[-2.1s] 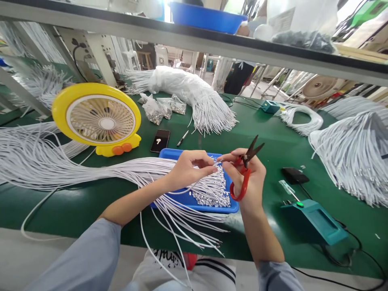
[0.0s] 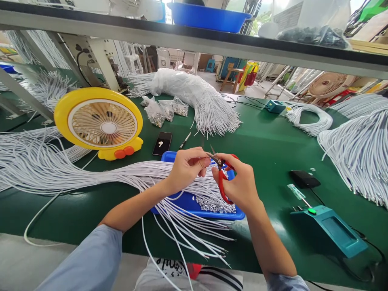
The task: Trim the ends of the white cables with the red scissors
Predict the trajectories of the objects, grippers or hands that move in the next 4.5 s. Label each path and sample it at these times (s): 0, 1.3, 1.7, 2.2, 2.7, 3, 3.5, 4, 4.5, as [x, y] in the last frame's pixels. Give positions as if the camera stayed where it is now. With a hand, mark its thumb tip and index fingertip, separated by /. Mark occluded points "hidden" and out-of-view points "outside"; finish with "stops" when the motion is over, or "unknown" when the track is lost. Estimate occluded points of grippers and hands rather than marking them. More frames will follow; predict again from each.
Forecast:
red-handled scissors: [222, 171] [248, 169] [243, 175] [236, 176] [245, 176] [245, 176] [255, 177] [241, 163] [251, 159]
white cable: [203, 159] [217, 164] [219, 172] [218, 168] [220, 171] [220, 172] [220, 172] [220, 177] [249, 271]
left hand: [216, 159]/[210, 168] [218, 166]/[219, 167] [226, 178]/[221, 175] [227, 174]/[215, 171] [228, 174]/[221, 181] [230, 178]/[221, 177] [227, 175]/[218, 175] [224, 179]/[219, 181] [250, 275]/[247, 281]
right hand: [214, 168]/[213, 157] [227, 164]/[234, 155] [219, 173]/[228, 160] [221, 172]/[227, 163] [221, 171]/[231, 161] [220, 173]/[231, 162] [229, 171]/[239, 162] [232, 159]/[233, 153] [239, 156]/[242, 150]

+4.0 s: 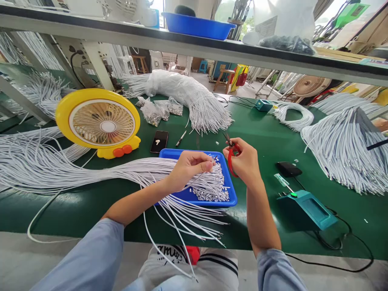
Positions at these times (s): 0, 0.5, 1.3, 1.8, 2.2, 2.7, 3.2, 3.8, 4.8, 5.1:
red-handled scissors: [232, 154] [240, 149] [249, 151] [246, 153] [250, 152] [254, 151] [240, 164] [235, 163] [217, 161] [217, 161]
white cable: [213, 163] [239, 239] hidden hidden hidden hidden hidden hidden hidden hidden
white cable: hidden hidden hidden [198, 163] [197, 161] [228, 193] [214, 160] [211, 154] [202, 149] [202, 151]
left hand: [216, 164]/[213, 167] [239, 242]/[238, 246] [185, 172]/[188, 175] [185, 171]/[188, 174] [191, 173]/[192, 173] [229, 195]/[227, 199] [218, 165]/[217, 167] [215, 159]/[213, 160] [208, 149]/[207, 151] [209, 152]/[207, 157]
right hand: [224, 151]/[225, 145] [229, 147]/[232, 142] [235, 149]/[238, 143] [232, 149]/[236, 144] [235, 147]/[240, 143] [236, 144]/[243, 140] [217, 161]/[226, 151] [217, 160]/[224, 150] [213, 161]/[207, 146] [213, 161]/[208, 146]

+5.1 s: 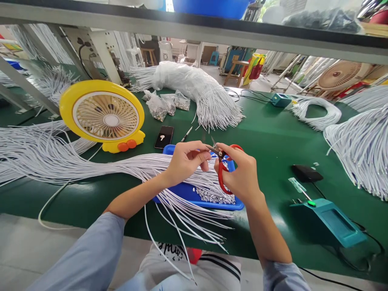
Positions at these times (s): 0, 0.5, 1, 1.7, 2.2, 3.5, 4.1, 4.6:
red-handled scissors: [223, 162] [223, 164] [234, 162] [243, 167] [240, 170] [242, 159] [243, 150] [273, 152]
white cable: [206, 151] [206, 152] [198, 147] [218, 162] [217, 162] [216, 153] [243, 228] hidden
left hand: [215, 152]/[212, 158] [213, 154]/[216, 159] [209, 142]/[208, 145] [224, 168]/[220, 166] [221, 163]/[216, 162] [220, 159]/[215, 159] [240, 229]/[240, 233] [222, 212]/[222, 211]
right hand: [219, 162]/[214, 145] [218, 164]/[213, 146] [222, 158]/[219, 150] [221, 164]/[229, 149] [220, 164]/[229, 153] [225, 158]/[228, 148] [233, 148]/[234, 143] [250, 146]/[259, 139]

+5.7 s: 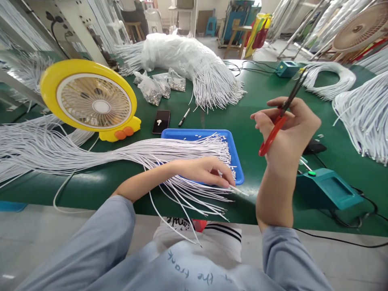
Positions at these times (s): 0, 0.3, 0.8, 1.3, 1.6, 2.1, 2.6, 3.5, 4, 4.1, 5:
red-handled scissors: [279, 120] [267, 123] [246, 138] [242, 138] [234, 141] [231, 139] [230, 140] [221, 143] [221, 146] [223, 148] [245, 141]
white cable: [235, 189] [233, 167] [216, 135] [217, 137] [215, 135] [201, 135] [199, 130] [200, 128] [201, 131] [201, 132] [215, 141]
left hand: [230, 188]/[233, 193] [235, 173]/[234, 174] [221, 139]/[220, 144] [221, 138]/[217, 140] [217, 131]/[214, 135] [210, 124]/[211, 132] [207, 123]/[210, 126] [212, 131]/[214, 135] [210, 132]/[211, 142] [211, 135]/[211, 144] [218, 144]/[221, 145]
right hand: [252, 116]/[264, 105] [241, 118]/[251, 109] [219, 135]/[231, 123] [219, 135]/[228, 123] [220, 138]/[224, 130] [217, 139]/[218, 123] [215, 137]/[215, 124] [207, 142]/[210, 129] [209, 144]/[207, 133] [208, 146]/[205, 134] [215, 141]/[225, 126]

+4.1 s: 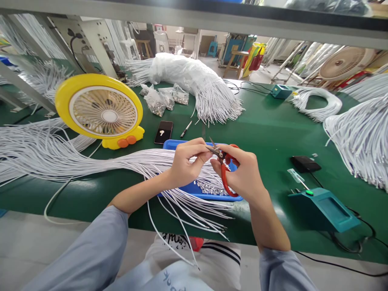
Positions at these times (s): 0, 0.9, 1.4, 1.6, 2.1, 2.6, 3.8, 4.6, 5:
red-handled scissors: [226, 164] [248, 161] [248, 161] [246, 156] [243, 164] [245, 159] [268, 146] [287, 147] [290, 148]
white cable: [207, 149] [219, 158] [218, 163] [221, 157] [219, 154] [219, 158] hidden hidden hidden
white cable: hidden hidden hidden hidden hidden hidden hidden [210, 179] [242, 236]
left hand: [216, 153]/[216, 160] [222, 162]/[225, 163] [226, 160]/[221, 168] [227, 162]/[222, 163] [226, 158]/[218, 158] [225, 158]/[219, 167] [234, 246]/[232, 238] [208, 183]/[205, 183] [240, 233]/[237, 234]
right hand: [212, 161]/[209, 150] [220, 158]/[229, 145] [221, 156]/[233, 147] [222, 151]/[234, 143] [220, 158]/[232, 150] [222, 154]/[232, 145] [250, 141]/[256, 135] [262, 137]/[274, 131] [266, 136]/[277, 130]

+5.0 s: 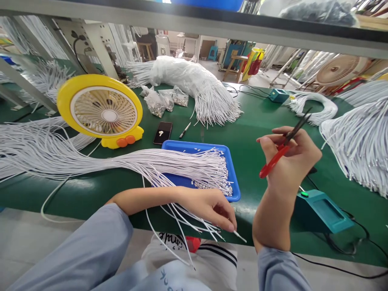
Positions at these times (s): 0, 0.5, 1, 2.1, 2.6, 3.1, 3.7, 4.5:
red-handled scissors: [283, 148] [265, 153] [262, 156] [241, 156] [240, 154] [224, 156] [221, 159] [243, 152]
white cable: [236, 234] [226, 180] [218, 159] [216, 154] [206, 140] [203, 144] [204, 146] [208, 142]
left hand: [235, 230]/[232, 232] [231, 185]/[221, 186] [219, 161]/[221, 166] [223, 156]/[217, 162] [212, 145]/[210, 142] [210, 144]/[208, 145] [212, 149]/[215, 150] [211, 144]/[210, 145]
right hand: [260, 136]/[271, 132] [243, 141]/[253, 137] [239, 144]/[248, 140] [217, 154]/[229, 143] [220, 148]/[227, 140] [213, 152]/[212, 140] [206, 157]/[206, 146] [219, 147]/[225, 141]

